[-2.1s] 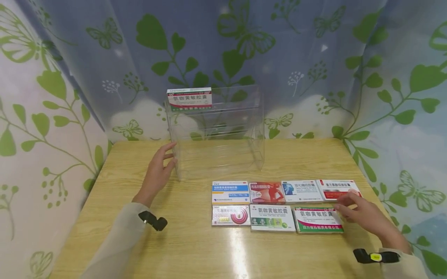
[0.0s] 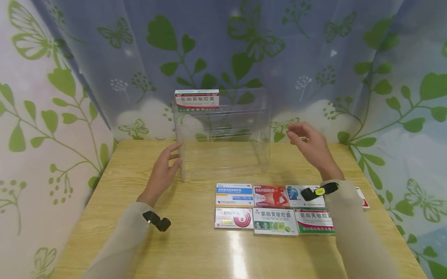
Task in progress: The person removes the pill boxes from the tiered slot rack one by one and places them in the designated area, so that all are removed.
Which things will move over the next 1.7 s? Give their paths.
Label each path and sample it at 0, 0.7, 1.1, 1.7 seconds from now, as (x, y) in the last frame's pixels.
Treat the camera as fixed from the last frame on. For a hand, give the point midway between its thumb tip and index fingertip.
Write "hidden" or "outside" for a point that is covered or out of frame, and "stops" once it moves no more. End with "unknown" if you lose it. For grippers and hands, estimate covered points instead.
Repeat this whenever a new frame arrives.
white, red and green pill box: (198, 101) (198, 101) (197, 101) (206, 91)
right hand: (284, 131) (236, 97) (215, 95) (223, 87)

